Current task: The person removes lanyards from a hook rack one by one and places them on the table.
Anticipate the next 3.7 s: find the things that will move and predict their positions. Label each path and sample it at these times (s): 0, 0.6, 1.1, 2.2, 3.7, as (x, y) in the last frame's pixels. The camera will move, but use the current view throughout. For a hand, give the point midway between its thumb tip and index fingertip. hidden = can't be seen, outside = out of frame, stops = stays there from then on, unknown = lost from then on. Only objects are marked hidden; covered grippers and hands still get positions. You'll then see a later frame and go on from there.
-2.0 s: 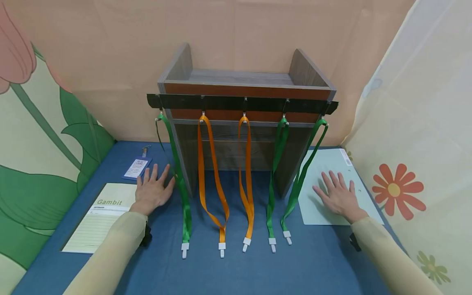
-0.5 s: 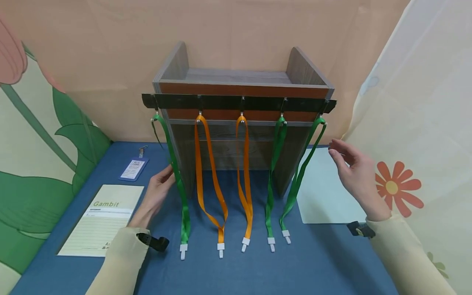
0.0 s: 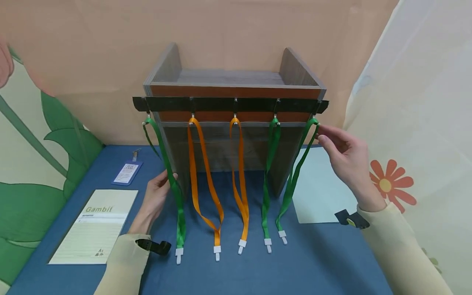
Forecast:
green lanyard: (294, 179) (293, 178) (293, 181) (338, 149) (338, 129)
right hand: (316, 133) (314, 126) (318, 125) (376, 83) (375, 72)

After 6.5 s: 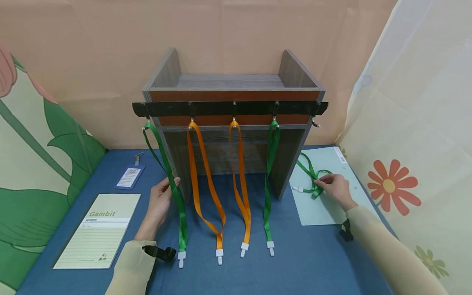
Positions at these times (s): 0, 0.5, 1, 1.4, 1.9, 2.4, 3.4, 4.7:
green lanyard: (268, 184) (268, 184) (268, 184) (268, 184) (268, 183) (274, 183) (329, 150) (377, 160)
right hand: (315, 180) (316, 162) (299, 154) (280, 136) (274, 131) (286, 126) (372, 79) (435, 95)

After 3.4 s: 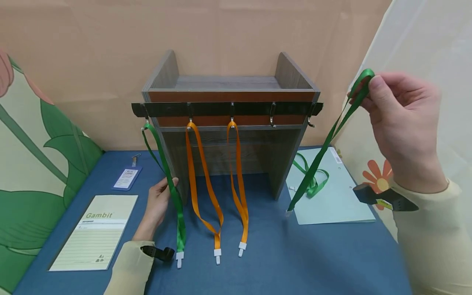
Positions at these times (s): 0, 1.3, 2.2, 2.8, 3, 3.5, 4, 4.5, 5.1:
green lanyard: (324, 149) (371, 158) (345, 217) (329, 224) stops
right hand: (364, 81) (424, 97) (355, 161) (329, 194) (325, 206) (326, 221) (317, 207) (273, 173) (236, 134)

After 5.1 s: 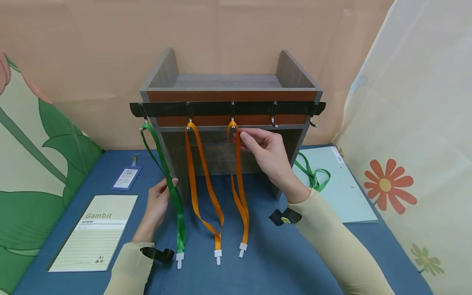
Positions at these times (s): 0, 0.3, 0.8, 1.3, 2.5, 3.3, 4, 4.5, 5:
orange lanyard: (239, 185) (240, 185) (247, 184) (271, 172) (317, 171) (307, 228) (301, 244) (298, 244) (298, 244)
right hand: (236, 134) (232, 132) (250, 124) (289, 101) (338, 116) (314, 168) (291, 192) (280, 202) (278, 206)

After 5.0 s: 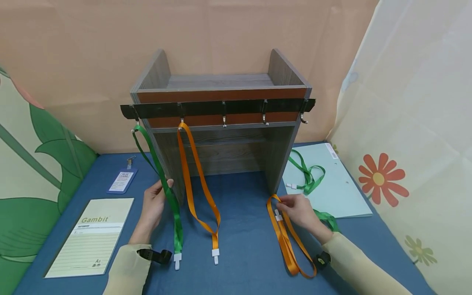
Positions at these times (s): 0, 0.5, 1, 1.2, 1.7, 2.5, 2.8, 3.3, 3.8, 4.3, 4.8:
orange lanyard: (288, 238) (282, 247) stops
orange lanyard: (198, 190) (198, 190) (198, 190) (198, 190) (198, 190) (198, 190) (199, 190) (199, 190) (208, 181) (233, 150) (248, 170)
right hand: (274, 203) (276, 205) (272, 195) (261, 187) (227, 164) (184, 136) (181, 135) (186, 135) (204, 120) (227, 100) (251, 125)

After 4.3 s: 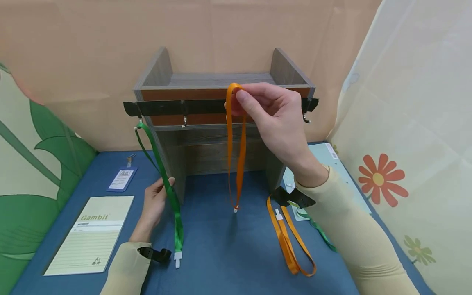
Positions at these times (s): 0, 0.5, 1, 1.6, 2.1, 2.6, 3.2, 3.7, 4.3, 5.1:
orange lanyard: (236, 149) (251, 169) (250, 209) (243, 238) stops
right hand: (232, 98) (255, 123) (253, 170) (253, 198) (248, 200) (243, 212) (249, 210) (255, 206) (227, 183) (162, 152)

